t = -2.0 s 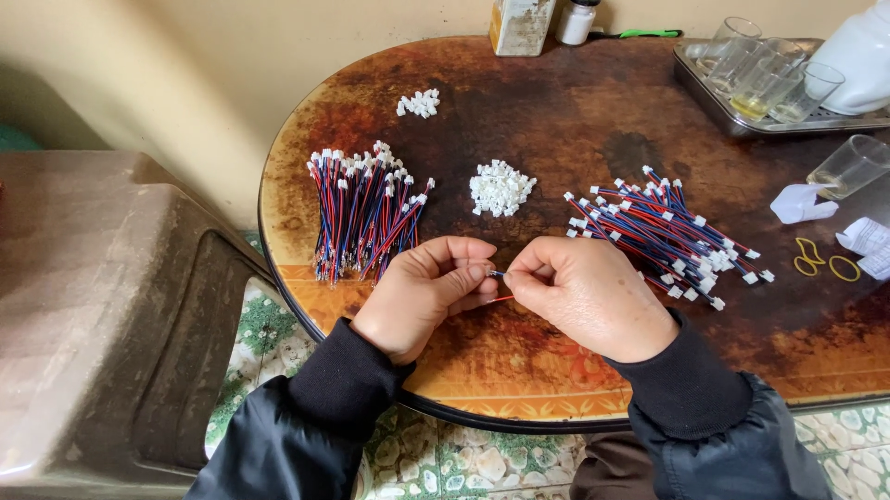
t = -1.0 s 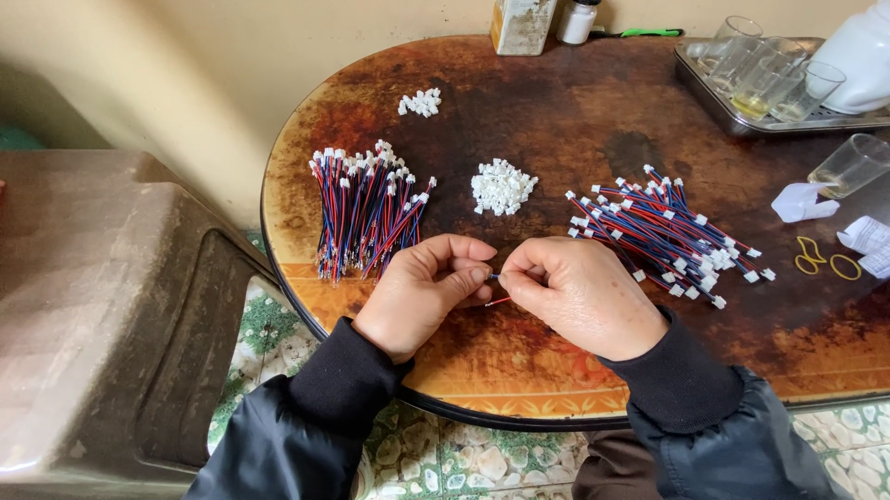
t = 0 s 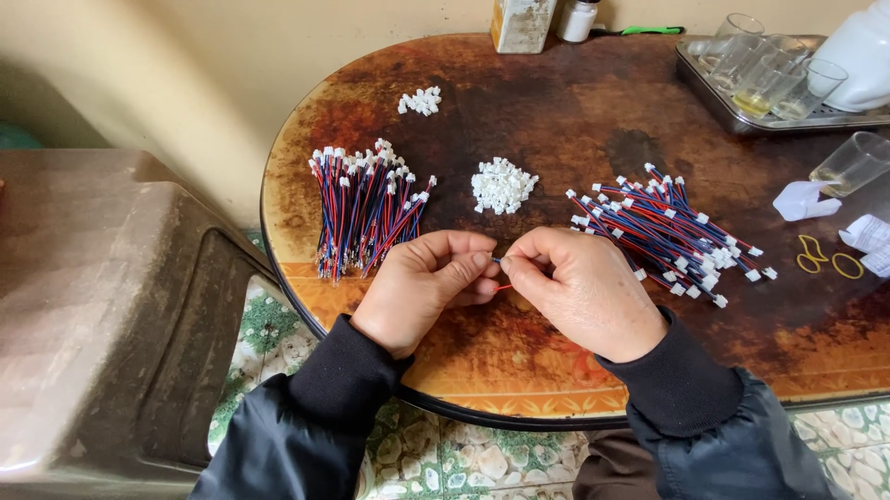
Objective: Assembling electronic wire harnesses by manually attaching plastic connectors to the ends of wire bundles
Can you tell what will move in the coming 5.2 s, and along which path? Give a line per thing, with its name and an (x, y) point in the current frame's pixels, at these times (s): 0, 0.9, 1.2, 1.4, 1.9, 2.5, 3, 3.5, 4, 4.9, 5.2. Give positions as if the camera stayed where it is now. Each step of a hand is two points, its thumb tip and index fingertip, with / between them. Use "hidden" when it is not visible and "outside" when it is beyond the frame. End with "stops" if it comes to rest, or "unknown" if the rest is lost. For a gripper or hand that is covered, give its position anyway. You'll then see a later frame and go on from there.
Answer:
red, blue and black wire harness: (501, 269) (502, 275) (500, 277) (501, 277) (503, 267) (496, 267) (501, 267) (500, 266) (505, 267) (503, 274) (507, 325)
left hand: (488, 254)/(495, 251) (488, 257)/(498, 256) (485, 260)/(495, 256) (486, 259)/(495, 257) (480, 253)/(489, 254) (476, 259)/(483, 254) (477, 265)/(484, 253) (480, 263)/(485, 256) (491, 265)/(497, 260) (487, 261)/(496, 257) (492, 303)/(499, 297)
right hand: (509, 263)/(510, 273) (506, 262)/(506, 271) (503, 264)/(501, 272) (506, 265)/(501, 272) (510, 257)/(510, 257) (503, 254)/(514, 266) (521, 245)/(522, 273) (504, 267)/(504, 267) (513, 262)/(515, 273) (502, 266)/(501, 272) (512, 311)/(513, 316)

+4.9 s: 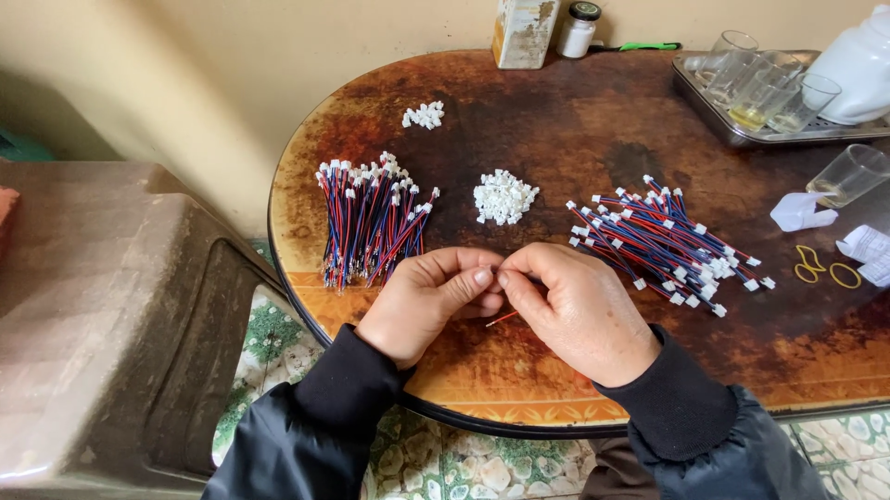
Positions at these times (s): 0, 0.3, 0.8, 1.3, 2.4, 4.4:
red, blue and black wire harness: (505, 281) (508, 328) (484, 332) (482, 317) (486, 288) outside
small white plastic connector: hidden hidden (460, 328) (435, 298) hidden hidden
left hand: (489, 268)/(498, 264) (493, 307)/(500, 302) (471, 339)/(473, 322) (441, 309)/(447, 300) (440, 286)/(447, 294) outside
right hand: (503, 273)/(503, 278) (513, 315)/(514, 320) (505, 338)/(509, 340) (475, 350)/(481, 307) (523, 291)/(512, 277) unknown

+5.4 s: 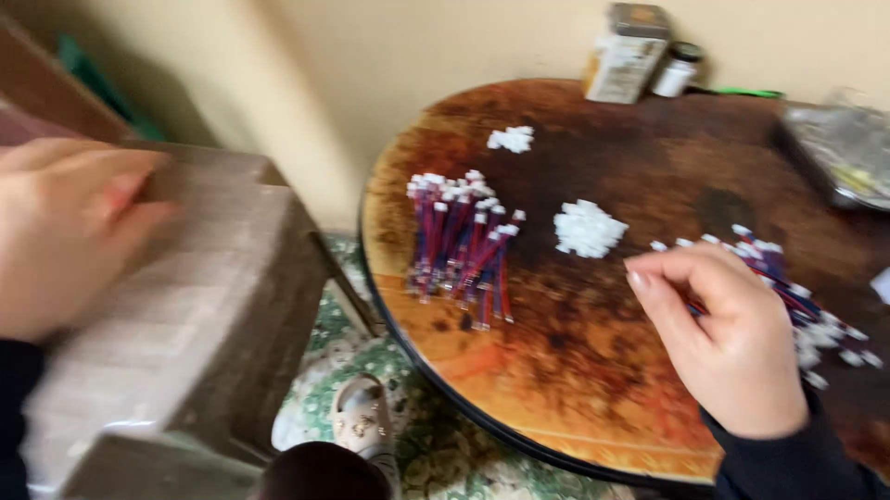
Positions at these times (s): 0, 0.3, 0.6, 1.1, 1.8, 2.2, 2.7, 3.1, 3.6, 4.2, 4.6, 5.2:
red, blue and black wire harness: hidden hidden hidden (620, 275) (611, 288) (587, 315) (589, 303) (589, 305) (598, 320) (650, 315) (653, 314) (596, 323)
left hand: (154, 221)/(155, 171) (513, 246)/(487, 243) (507, 231)/(490, 235) (616, 275)/(621, 272) (542, 286)/(543, 297) (575, 312)/(573, 316) (572, 304)/(570, 306) (572, 302)/(570, 308) (587, 312)/(588, 314) (573, 253)/(548, 251) (562, 248)/(553, 253) (575, 316)/(583, 315)
right hand: (639, 279)/(633, 279) (611, 303)/(603, 298) (603, 324)/(599, 321) (640, 304)/(648, 261) (681, 273)/(680, 272) (595, 320)/(595, 320) (608, 311)/(608, 321) (607, 313)/(605, 322) (602, 326)/(598, 327) (656, 317)/(662, 339) (661, 318)/(664, 338) (609, 325)/(607, 339)

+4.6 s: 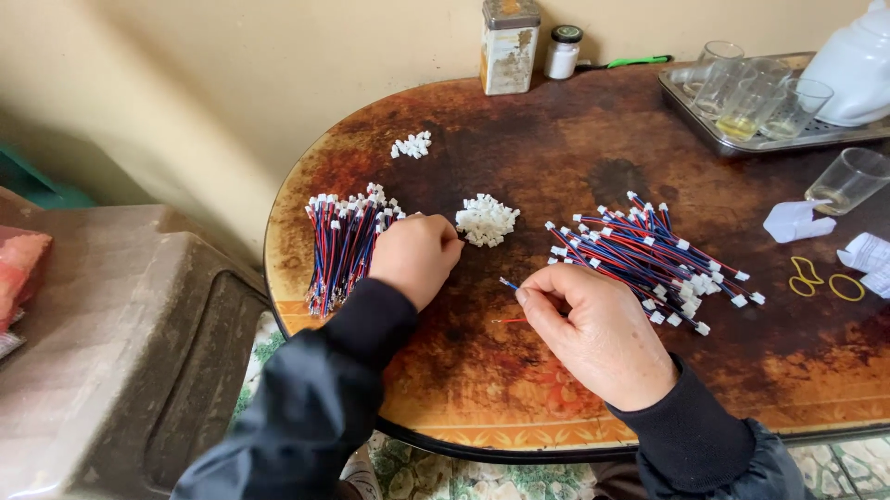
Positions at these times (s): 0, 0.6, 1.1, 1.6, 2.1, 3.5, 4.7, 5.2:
red, blue and black wire harness: (520, 292) (472, 310) (477, 310) (477, 310) (477, 312) stops
left hand: (455, 242)/(451, 249) (452, 307)/(464, 304) (461, 305)/(468, 308) (461, 303)/(468, 309) (465, 304)/(471, 312) (455, 300)/(471, 300) (456, 305)/(471, 308) (453, 303)/(470, 307)
right hand: (526, 294)/(533, 313) (480, 310)/(482, 324) (486, 314)/(481, 314) (487, 310)/(481, 314) (487, 316)/(484, 320) (488, 310)/(493, 320) (490, 315)/(495, 328) (489, 314)/(493, 328)

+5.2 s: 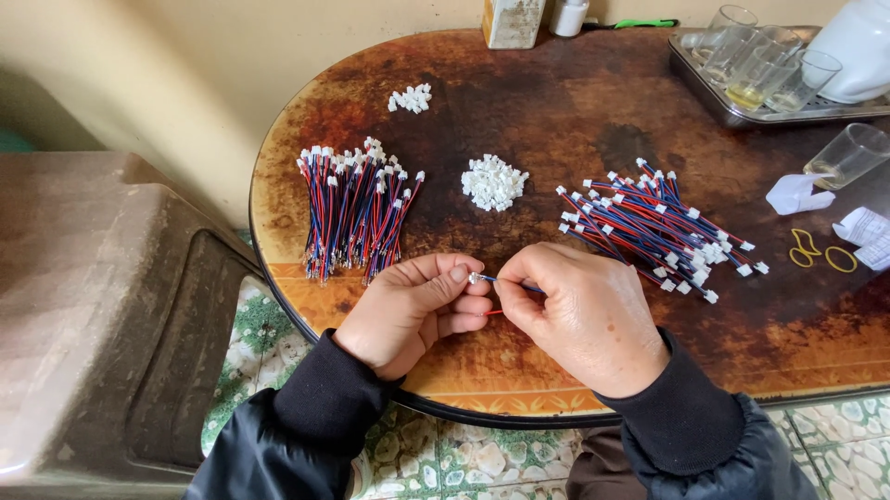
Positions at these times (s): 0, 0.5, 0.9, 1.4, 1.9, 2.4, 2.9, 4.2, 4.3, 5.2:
red, blue and black wire harness: (498, 283) (495, 282) (495, 287) (490, 287) (490, 287) (480, 273) stops
right hand: (508, 280)/(513, 294) (509, 279)/(513, 296) (508, 282)/(512, 295) (499, 285)/(497, 291) (499, 284)/(497, 291) (486, 287)/(477, 287) (496, 279)/(491, 274) (499, 269)/(508, 290) (503, 268)/(509, 290) (494, 268)/(502, 284)

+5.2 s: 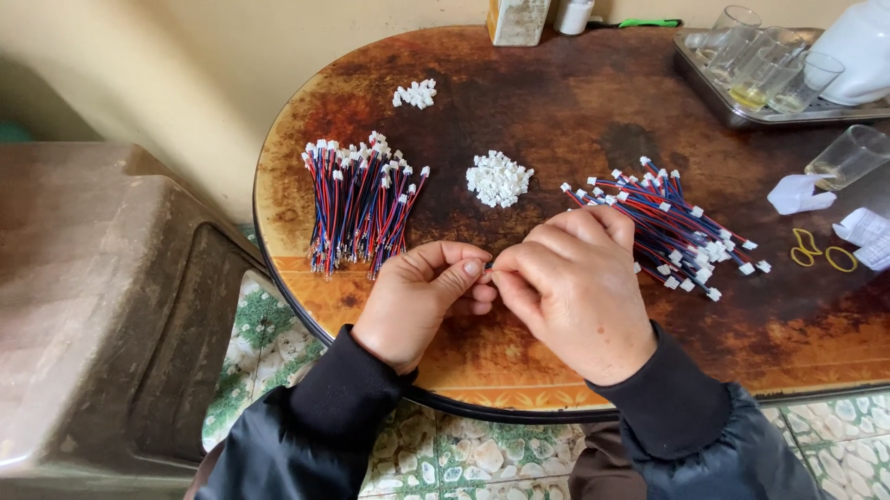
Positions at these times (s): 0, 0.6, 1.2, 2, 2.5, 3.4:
red, blue and black wire harness: hidden hidden (411, 201) (509, 259) (519, 253) (497, 256)
left hand: (479, 265)/(486, 263) (372, 206)/(379, 188) (413, 249)/(404, 226) (503, 273)/(500, 250) (475, 258)/(474, 271) (480, 261)/(482, 261)
right hand: (502, 264)/(510, 280) (585, 224)/(589, 216) (432, 185)/(434, 182) (526, 263)/(517, 255) (553, 248)/(551, 226) (513, 262)/(515, 271)

